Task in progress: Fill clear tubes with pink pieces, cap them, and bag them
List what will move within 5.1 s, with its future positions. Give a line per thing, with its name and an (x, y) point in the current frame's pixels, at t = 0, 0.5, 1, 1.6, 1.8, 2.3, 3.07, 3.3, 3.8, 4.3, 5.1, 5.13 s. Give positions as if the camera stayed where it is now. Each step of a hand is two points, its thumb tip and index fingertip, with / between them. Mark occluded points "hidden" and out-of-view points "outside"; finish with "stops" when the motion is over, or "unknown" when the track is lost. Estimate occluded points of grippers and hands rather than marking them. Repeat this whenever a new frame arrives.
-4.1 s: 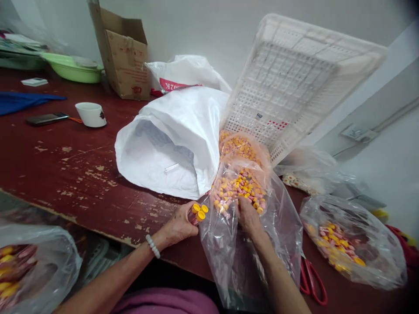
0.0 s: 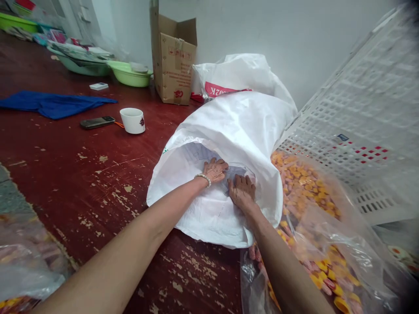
bunch of clear tubes: hidden (200, 204) (182, 222) (144, 284) (141, 281) (164, 289) (173, 292) (169, 298) (193, 300) outside outside outside
left hand: (223, 173)/(227, 171) (200, 213)/(204, 209) (186, 222)/(189, 209) (153, 301)/(173, 262) (158, 289)/(161, 266) outside/(178, 285) outside/(179, 301) outside/(180, 292) outside/(211, 284) outside/(228, 311) outside outside
right hand: (230, 181)/(235, 177) (206, 226)/(210, 206) (240, 232)/(237, 220) (207, 233)/(210, 222) (210, 235)/(211, 226) (180, 301)/(177, 284) (195, 296)/(196, 275) (195, 310)/(191, 282) outside outside/(323, 306) outside outside

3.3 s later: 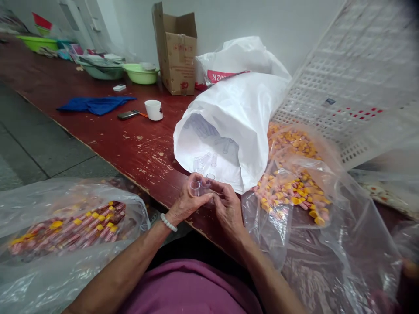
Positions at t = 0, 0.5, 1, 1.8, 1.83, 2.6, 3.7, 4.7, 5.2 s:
bunch of clear tubes: (200, 187) (212, 190) (222, 198) (244, 219) (244, 219) (241, 211) (229, 206) (248, 222) (236, 212)
pink piece with yellow cap: hidden hidden (299, 213) (256, 218) (256, 218) (250, 209) (237, 202) (242, 207) (245, 210)
pink piece with yellow cap: hidden hidden hidden hidden hidden (307, 198) (230, 207) (237, 212) (240, 215)
left hand: (213, 194)/(205, 183) (227, 201)/(221, 187) (235, 214)/(232, 197) (252, 242)/(256, 225) (252, 241)/(256, 224) (246, 228)/(250, 213) (235, 223)/(234, 203) (252, 236)/(252, 227) (238, 229)/(244, 215)
right hand: (214, 194)/(210, 183) (319, 216)/(313, 210) (300, 216)/(296, 206) (249, 234)/(254, 220) (248, 235)/(253, 219) (301, 199)/(308, 195) (288, 216)/(287, 216) (256, 228)/(255, 219) (315, 216)/(306, 208)

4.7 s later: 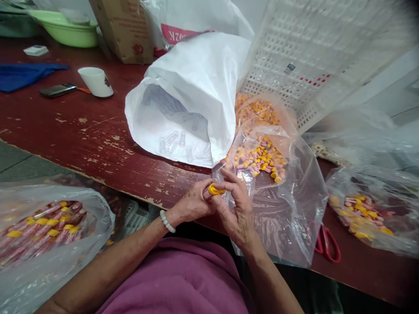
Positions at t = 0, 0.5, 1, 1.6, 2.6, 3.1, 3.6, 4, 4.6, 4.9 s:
bunch of clear tubes: (212, 192) (204, 186) (207, 191) (216, 199) (140, 196) outside hidden hidden hidden hidden
bunch of clear tubes: hidden hidden hidden hidden hidden hidden hidden hidden (177, 144) (186, 141)
pink piece with yellow cap: (210, 180) (213, 182) (216, 186) hidden hidden hidden hidden hidden hidden hidden
pink piece with yellow cap: (204, 186) (208, 188) (211, 195) hidden hidden hidden hidden hidden hidden hidden
pink piece with yellow cap: hidden (280, 173) (272, 171) (216, 201) hidden hidden hidden hidden hidden hidden
left hand: (218, 204)/(217, 196) (206, 201)/(211, 187) (207, 203)/(216, 190) (210, 210)/(218, 203) (145, 219)/(147, 206) (17, 219)/(8, 212) unknown
right hand: (217, 195)/(217, 188) (270, 175)/(264, 170) (271, 174)/(272, 167) (237, 203)/(223, 191) (155, 230)/(162, 185) (175, 217)/(172, 195) (197, 158)/(186, 149) (183, 137)/(166, 131) (184, 136)/(178, 129) (191, 121)/(196, 116)

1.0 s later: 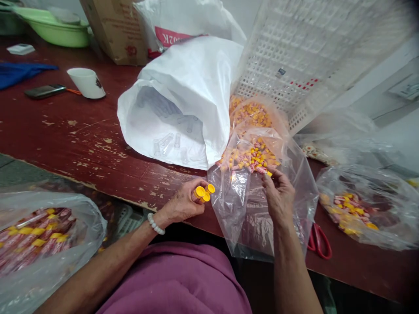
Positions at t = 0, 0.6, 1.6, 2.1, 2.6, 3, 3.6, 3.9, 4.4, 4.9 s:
bunch of clear tubes: (202, 194) (211, 201) (132, 201) outside hidden hidden hidden hidden hidden hidden
bunch of clear tubes: hidden hidden hidden hidden hidden hidden (171, 146) (180, 144) (167, 148) (169, 160)
pink piece with yellow cap: (264, 172) (210, 203) hidden hidden hidden hidden hidden hidden hidden hidden
left hand: (202, 205)/(210, 192) (205, 213)/(213, 205) (138, 225)/(140, 211) outside unknown
right hand: (264, 174)/(264, 168) (231, 204)/(217, 193) (148, 236)/(155, 189) (169, 221)/(165, 199) (191, 160)/(180, 152) (177, 139)/(160, 133) (178, 139)/(172, 131) (185, 123)/(190, 118) (174, 129)/(170, 134) (179, 165)/(183, 146)

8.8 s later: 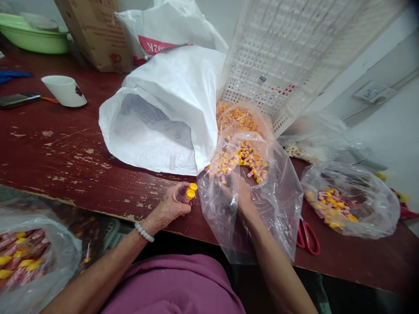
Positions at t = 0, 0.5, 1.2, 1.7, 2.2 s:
bunch of clear tubes: (186, 194) (198, 199) (199, 197) (190, 195) (202, 200)
pink piece with yellow cap: (193, 187) (206, 193) (206, 192) (197, 190) hidden
pink piece with yellow cap: (190, 194) (202, 202) (204, 200) (195, 198) hidden
left hand: (191, 208)/(193, 190) (198, 212)/(206, 199) (198, 213)/(205, 200) (192, 210)/(197, 197) (206, 217)/(207, 204)
right hand: (222, 181)/(226, 180) (232, 186)/(231, 180) (238, 191)/(227, 182) (232, 163)/(233, 163) (213, 188)/(208, 185)

